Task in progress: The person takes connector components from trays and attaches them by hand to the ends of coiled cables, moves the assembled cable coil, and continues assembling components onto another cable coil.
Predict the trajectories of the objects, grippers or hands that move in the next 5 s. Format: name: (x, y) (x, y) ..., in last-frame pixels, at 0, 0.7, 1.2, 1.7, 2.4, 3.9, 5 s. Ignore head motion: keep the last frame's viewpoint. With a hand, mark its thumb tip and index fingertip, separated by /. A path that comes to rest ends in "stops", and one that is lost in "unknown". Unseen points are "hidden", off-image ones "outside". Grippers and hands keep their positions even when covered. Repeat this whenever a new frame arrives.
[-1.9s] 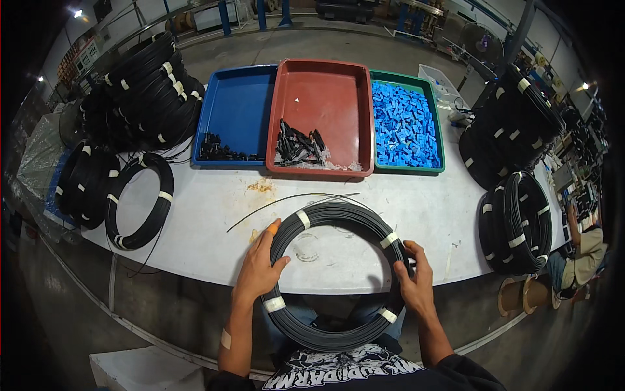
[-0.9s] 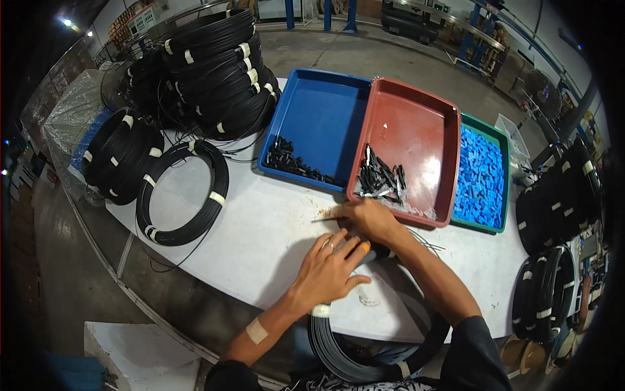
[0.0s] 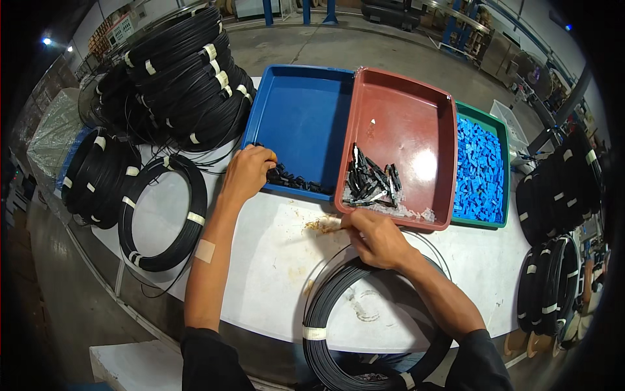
taped black cable coil: (377, 323) (379, 323) (379, 319) (378, 319) (378, 321) (377, 323) (398, 327)
short black connector boot: hidden hidden hidden hidden hidden (288, 157) (397, 241)
left hand: (272, 164)/(273, 159) (324, 226)/(323, 223) (296, 182)/(314, 182) (279, 158)/(276, 157) (279, 152)/(294, 146) (297, 161)/(298, 153) (393, 245)/(393, 236)
right hand: (350, 239)/(343, 228) (364, 234)/(354, 220) (363, 240)/(351, 222) (362, 242)/(349, 223) (358, 244)/(345, 226) (357, 236)/(347, 225) (424, 249)/(425, 244)

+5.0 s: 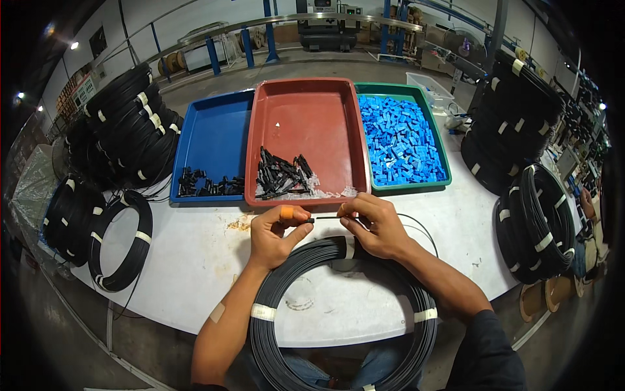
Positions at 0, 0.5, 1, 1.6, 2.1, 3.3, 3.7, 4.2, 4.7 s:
taped black cable coil: (343, 315) (340, 312) (341, 313) (342, 318) (341, 317) (339, 302) (340, 305) (340, 306) (342, 311)
left hand: (308, 227)/(303, 216) (310, 234)/(306, 224) (310, 236)/(308, 228) (306, 232)/(307, 228) (312, 239)/(309, 238) (285, 168)/(291, 161) (277, 159)/(282, 143) (286, 176)/(288, 167) (281, 155)/(279, 144)
right hand: (342, 222)/(342, 218) (341, 227)/(341, 222) (342, 230)/(342, 225) (330, 239)/(323, 220) (329, 243)/(324, 232) (331, 248)/(330, 239) (331, 251)/(329, 242) (332, 253)/(327, 244) (334, 242)/(330, 233)

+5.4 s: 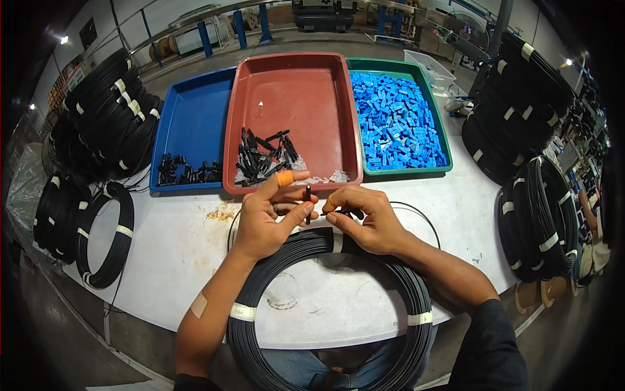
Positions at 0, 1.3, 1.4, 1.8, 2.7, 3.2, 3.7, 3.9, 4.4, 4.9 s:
long black connector body: (308, 203) hidden hidden (310, 213) hidden hidden (307, 217) (308, 218) (291, 212) (302, 222)
left hand: (310, 206)/(307, 181) (312, 216)/(319, 199) (313, 220)/(319, 201) (312, 220)/(312, 192) (312, 222)/(317, 212) (313, 224)/(316, 214) (314, 224)/(308, 192) (314, 223)/(306, 193) (306, 217)/(289, 207) (315, 226)/(297, 214)
right hand: (331, 218)/(329, 211) (336, 215)/(335, 207) (336, 216)/(335, 207) (344, 213)/(338, 204) (335, 220)/(330, 212) (333, 222)/(331, 215) (334, 218)/(332, 212) (336, 220)/(331, 212) (340, 216)/(338, 205) (337, 226)/(331, 222)

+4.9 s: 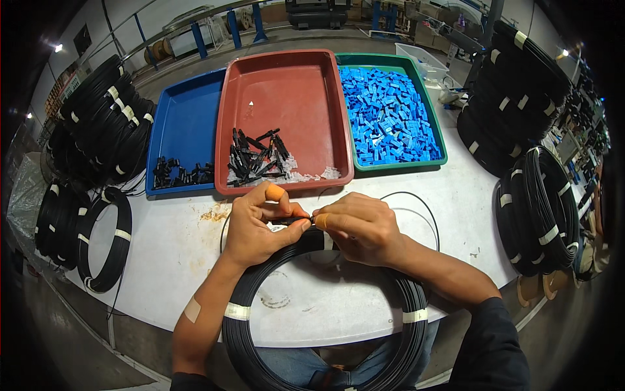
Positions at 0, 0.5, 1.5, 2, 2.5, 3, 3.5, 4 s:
left hand: (306, 223)/(287, 212) (312, 230)/(304, 219) (309, 225)/(307, 215) (310, 229)/(305, 224) (306, 224)/(302, 198) (294, 221)/(287, 191) (289, 226)/(290, 194) (293, 172)/(298, 164)
right hand: (328, 223)/(322, 219) (324, 217)/(320, 209) (325, 220)/(323, 210) (321, 225)/(323, 213) (328, 218)/(325, 209) (338, 225)/(308, 210) (331, 229)/(301, 215) (322, 234)/(307, 223)

